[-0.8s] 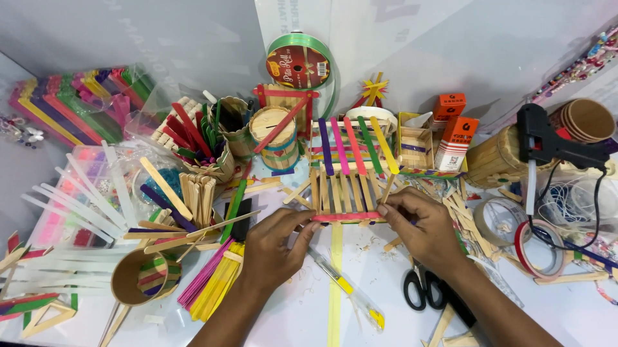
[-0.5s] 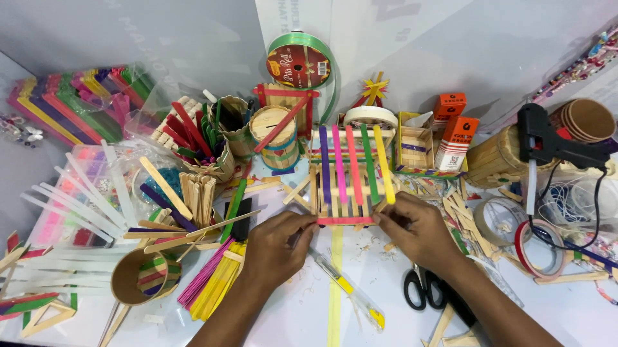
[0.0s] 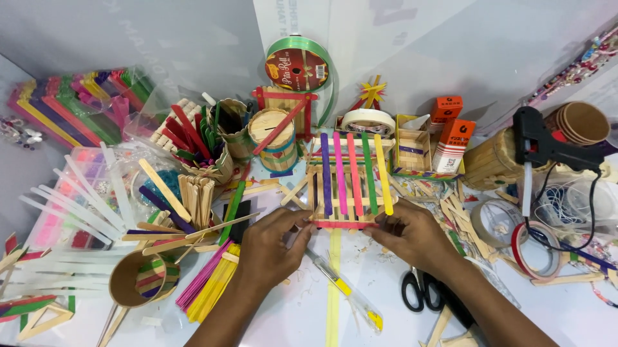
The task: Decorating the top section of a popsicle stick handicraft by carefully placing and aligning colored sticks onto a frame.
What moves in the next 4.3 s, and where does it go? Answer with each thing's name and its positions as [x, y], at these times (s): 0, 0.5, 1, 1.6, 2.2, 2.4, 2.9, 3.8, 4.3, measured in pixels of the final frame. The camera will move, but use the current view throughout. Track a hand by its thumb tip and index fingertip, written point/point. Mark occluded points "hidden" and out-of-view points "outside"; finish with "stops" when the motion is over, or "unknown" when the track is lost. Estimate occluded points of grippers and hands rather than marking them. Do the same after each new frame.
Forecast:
popsicle stick craft frame with colored roof slats: [349, 183] [348, 182] [351, 174] [401, 107] [410, 59] [408, 60] [402, 62] [409, 95] [379, 161]
red popsicle stick: [345, 225] [343, 225] [355, 225] [358, 240] [360, 234] [360, 235] [357, 235] [351, 234] [351, 234]
left hand: [311, 229]/[312, 210] [320, 231]/[315, 202] [318, 229]/[318, 223] [308, 233]/[314, 234] [316, 234]/[317, 232] [316, 234]/[319, 232] [318, 236]/[319, 231] [312, 225]/[308, 208] [310, 196]/[315, 184]
right hand: [369, 234]/[377, 227] [372, 219]/[379, 224] [383, 197]/[377, 195] [438, 142]/[440, 151] [446, 91]/[442, 96] [445, 93]/[442, 102] [436, 98]/[434, 97] [446, 123]/[438, 126] [419, 176]/[416, 185]

